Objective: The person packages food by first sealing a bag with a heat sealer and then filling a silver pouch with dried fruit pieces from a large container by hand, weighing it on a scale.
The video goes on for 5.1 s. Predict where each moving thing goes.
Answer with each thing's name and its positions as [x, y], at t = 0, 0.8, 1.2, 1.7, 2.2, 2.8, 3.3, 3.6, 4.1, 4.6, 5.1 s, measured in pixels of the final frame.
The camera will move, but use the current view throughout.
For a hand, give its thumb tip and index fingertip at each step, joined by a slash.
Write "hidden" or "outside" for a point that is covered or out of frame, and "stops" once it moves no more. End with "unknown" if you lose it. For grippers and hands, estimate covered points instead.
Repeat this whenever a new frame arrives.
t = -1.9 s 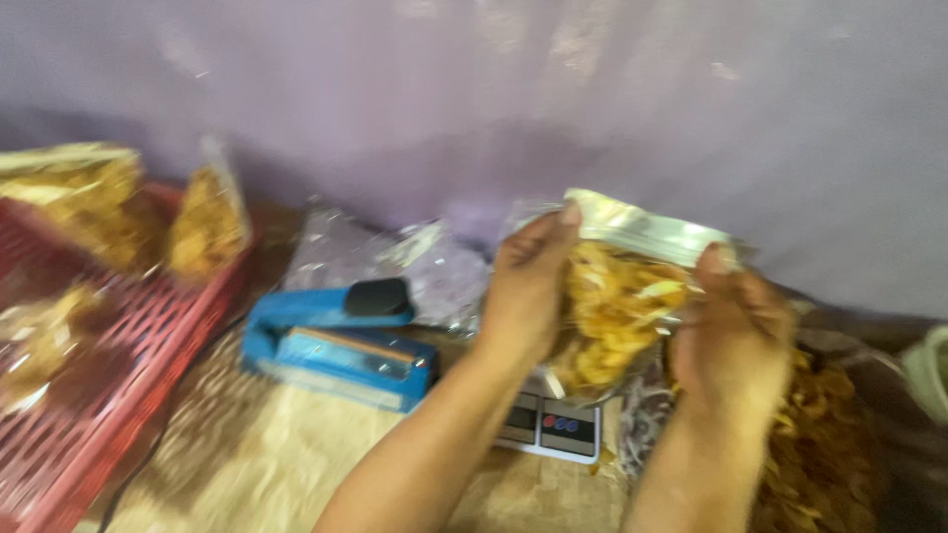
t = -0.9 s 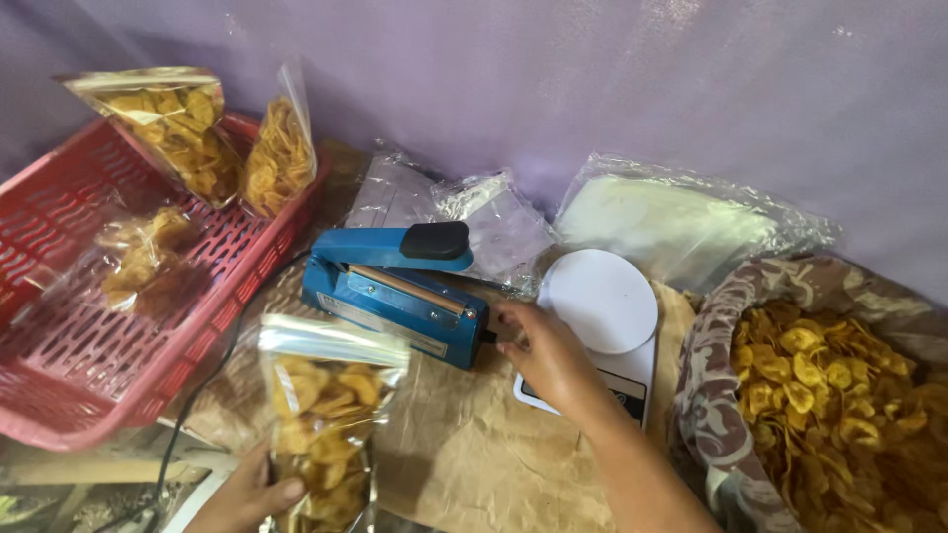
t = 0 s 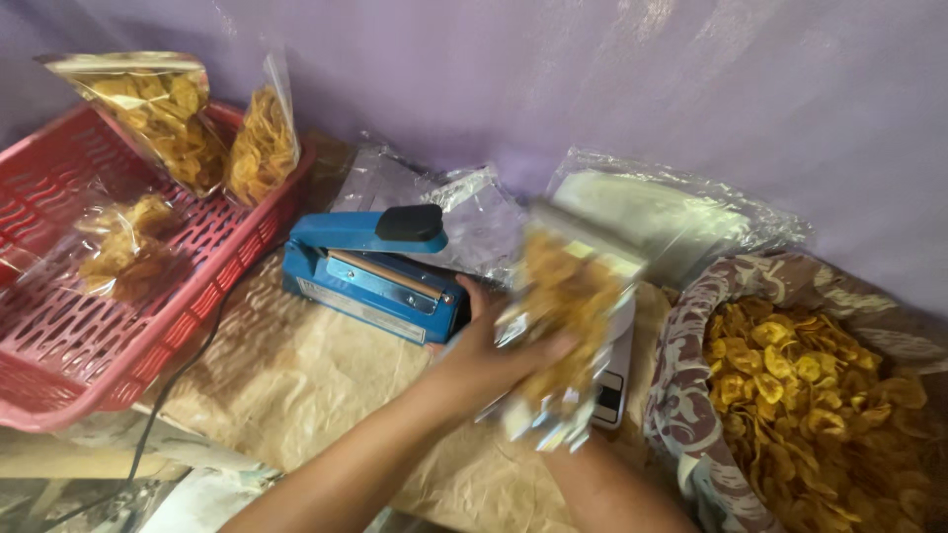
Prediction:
silver pouch filled with banana chips: [567, 326] [620, 300] stops
left hand: [559, 349]/[535, 307] [346, 357]/[362, 337] [359, 313]/[395, 303] [358, 310]/[396, 301] [360, 312]/[399, 302] [361, 313]/[401, 301] [358, 315]/[398, 305] [355, 313]/[396, 301] [356, 311]/[396, 299] [365, 309]/[409, 301] [422, 346]/[453, 333]
right hand: [453, 342]/[471, 281] [423, 349]/[466, 257] [446, 361]/[462, 295] [459, 340]/[452, 318] [456, 342]/[456, 316] [460, 346]/[458, 319] [461, 341]/[454, 317] [459, 341]/[454, 316] [457, 338]/[453, 314] [453, 347]/[460, 299] [447, 355]/[471, 270]

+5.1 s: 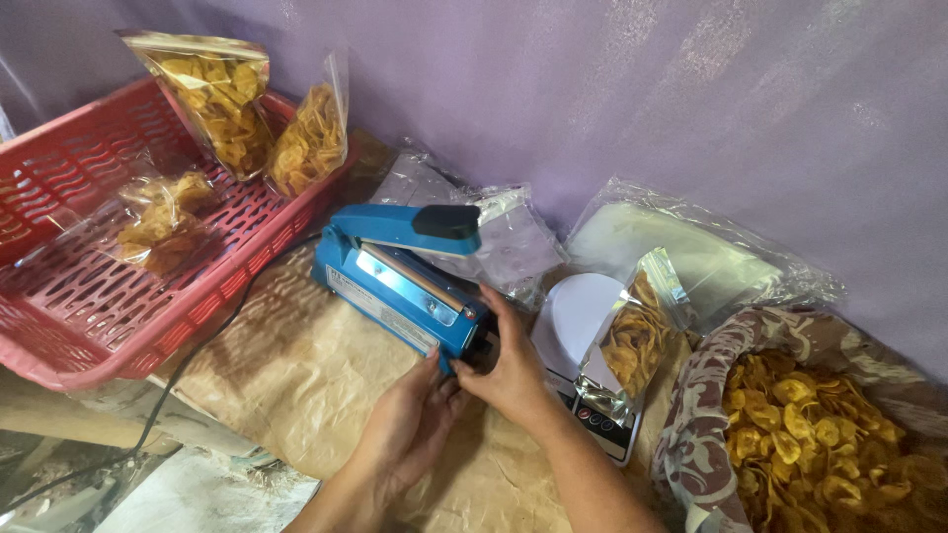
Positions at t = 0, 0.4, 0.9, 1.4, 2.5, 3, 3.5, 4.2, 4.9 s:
silver pouch filled with banana chips: [635, 333] [635, 333] [674, 319] [450, 394] [388, 344] [392, 345] [388, 337] [389, 345] [389, 345]
blue heat sealer: [400, 289] [405, 286] [405, 286] [405, 286] [383, 269] [386, 265] stops
left hand: [432, 352]/[464, 344] [477, 397]/[489, 364] [663, 362]/[647, 264] [443, 446]/[436, 322] [390, 366]/[375, 280] [389, 365]/[371, 276] [385, 367]/[371, 275] [387, 375]/[374, 281] [384, 379]/[372, 286]
right hand: [454, 365]/[490, 284] [491, 360]/[504, 291] [710, 299]/[737, 272] [514, 314]/[506, 302] [463, 286]/[452, 256] [467, 292]/[455, 262] [474, 292]/[457, 261] [485, 289]/[461, 266] [481, 288]/[458, 267]

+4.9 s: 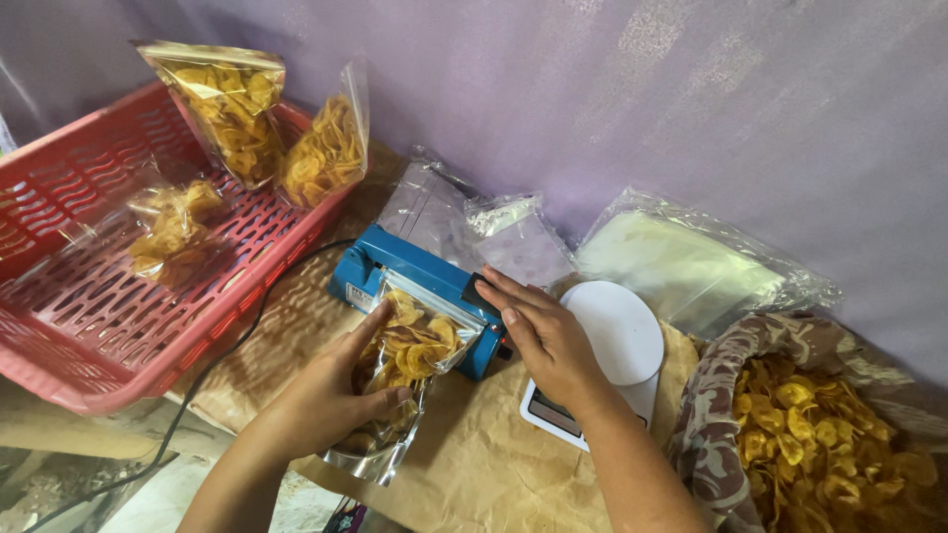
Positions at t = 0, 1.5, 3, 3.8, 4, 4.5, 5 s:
silver pouch filled with banana chips: [404, 360] [447, 388] [241, 161] [190, 188] stops
blue heat sealer: [418, 287] [432, 320] stops
clear plastic pack of empty pouches: [436, 212] [436, 212] [436, 212] [436, 212] [436, 212] [436, 212] [467, 225]
plastic packet of label stickers: [517, 234] [517, 234] [517, 234] [517, 234] [517, 234] [517, 234] [610, 242]
clear zip bag of banana chips: [326, 147] [326, 147] [326, 147] [293, 123] [303, 132] [294, 146] [294, 146]
left hand: [404, 400]/[389, 302] [439, 448]/[418, 334] [266, 184]/[155, 50] [252, 48]/[267, 43] [295, 57]/[303, 22] [437, 189]/[444, 155] [415, 200]/[403, 176]
right hand: [506, 309]/[481, 286] [524, 285]/[547, 230] [567, 360]/[565, 327] [565, 356]/[565, 326] [565, 356]/[565, 327] [544, 338]/[542, 297] [660, 238]/[653, 227]

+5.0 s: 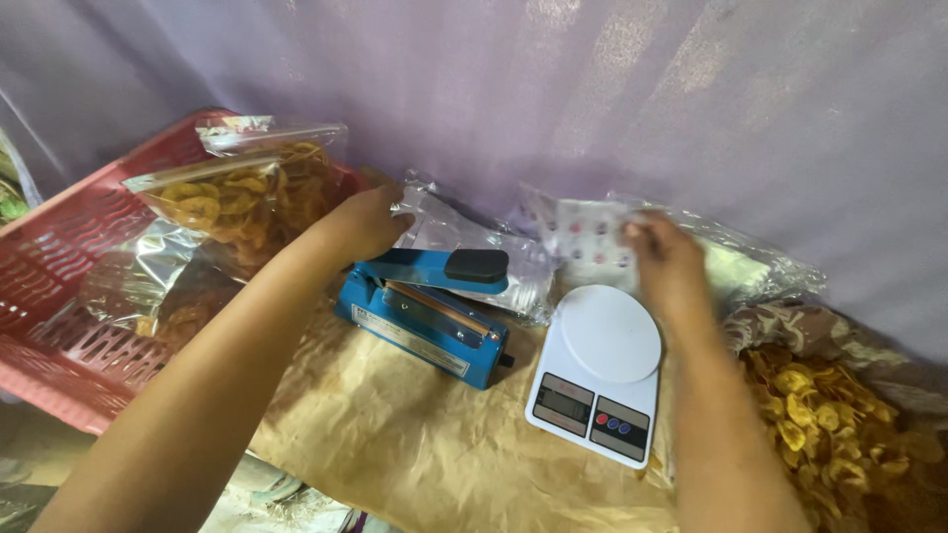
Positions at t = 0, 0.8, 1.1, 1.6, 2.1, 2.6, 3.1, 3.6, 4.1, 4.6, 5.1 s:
empty silver pouch: hidden hidden hidden hidden hidden hidden hidden [516, 231] [682, 242] [663, 234] [627, 252]
clear plastic pack of empty pouches: [459, 237] [467, 234] [469, 221] [474, 212] [498, 239] [487, 236] [481, 230] stops
plastic packet of label stickers: [585, 237] [609, 271] [642, 282] [642, 282] hidden hidden hidden hidden hidden hidden hidden
left hand: [409, 218]/[398, 197] [419, 201]/[401, 196] [423, 185]/[421, 194] [438, 163]/[440, 158] [469, 256]/[479, 255] [454, 209]/[490, 192] [436, 223]/[473, 203] [529, 138]/[539, 109] [638, 248]/[622, 194] [592, 272]/[596, 267] [615, 303]/[614, 297]
right hand: [631, 231]/[626, 222] [570, 277]/[576, 251] [476, 291]/[486, 248] [481, 262]/[495, 220] [536, 221]/[546, 215] [438, 255]/[435, 234] [452, 246]/[453, 248] [551, 227]/[552, 236] [744, 241]/[743, 245] [683, 284]/[748, 257] [615, 318]/[627, 276]

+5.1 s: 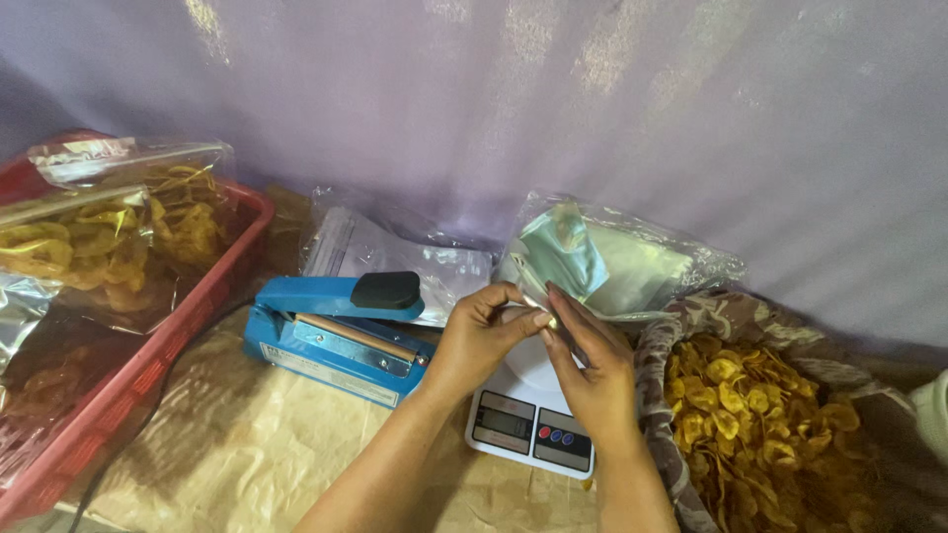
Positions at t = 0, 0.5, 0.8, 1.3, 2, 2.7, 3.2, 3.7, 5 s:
empty silver pouch: [551, 264] [549, 270] [548, 269] [546, 266] [549, 259] [547, 264] [545, 266] [546, 270] [534, 296]
left hand: [543, 317]/[542, 310] [550, 324]/[552, 312] [554, 326]/[556, 313] [551, 327]/[558, 310] [548, 320]/[547, 315] [543, 317]/[544, 313] [550, 322]/[548, 318] [547, 316]/[543, 314] [555, 341]/[553, 324]
right hand: [545, 333]/[553, 289] [564, 324]/[555, 298] [569, 323]/[558, 303] [570, 322]/[559, 300] [580, 322]/[549, 300] [548, 336]/[544, 298] [553, 338]/[550, 304] [557, 330]/[554, 314] [574, 317]/[595, 307]

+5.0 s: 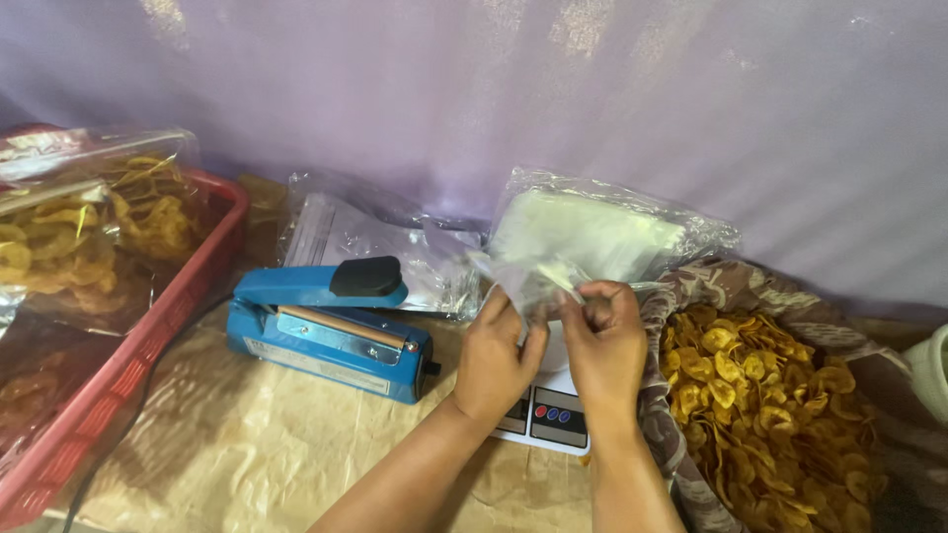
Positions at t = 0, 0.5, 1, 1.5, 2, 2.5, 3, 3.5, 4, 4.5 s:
empty silver pouch: [518, 277] [568, 266] [582, 289] [534, 271] [526, 279] [525, 281] [528, 281] [529, 282] [538, 280] [574, 258]
left hand: [542, 322]/[539, 305] [538, 316]/[545, 284] [530, 297]/[533, 289] [537, 303]/[541, 296] [532, 319]/[532, 289] [536, 322]/[536, 292] [539, 317]/[532, 290] [541, 320]/[533, 283] [526, 309]/[508, 291] [504, 291]/[489, 288]
right hand: [560, 296]/[582, 285] [635, 293]/[658, 259] [632, 310]/[620, 293] [546, 319]/[554, 279] [534, 340]/[540, 287] [541, 337]/[540, 292] [544, 330]/[541, 292] [562, 320]/[545, 303] [590, 301]/[577, 291] [629, 302]/[651, 262]

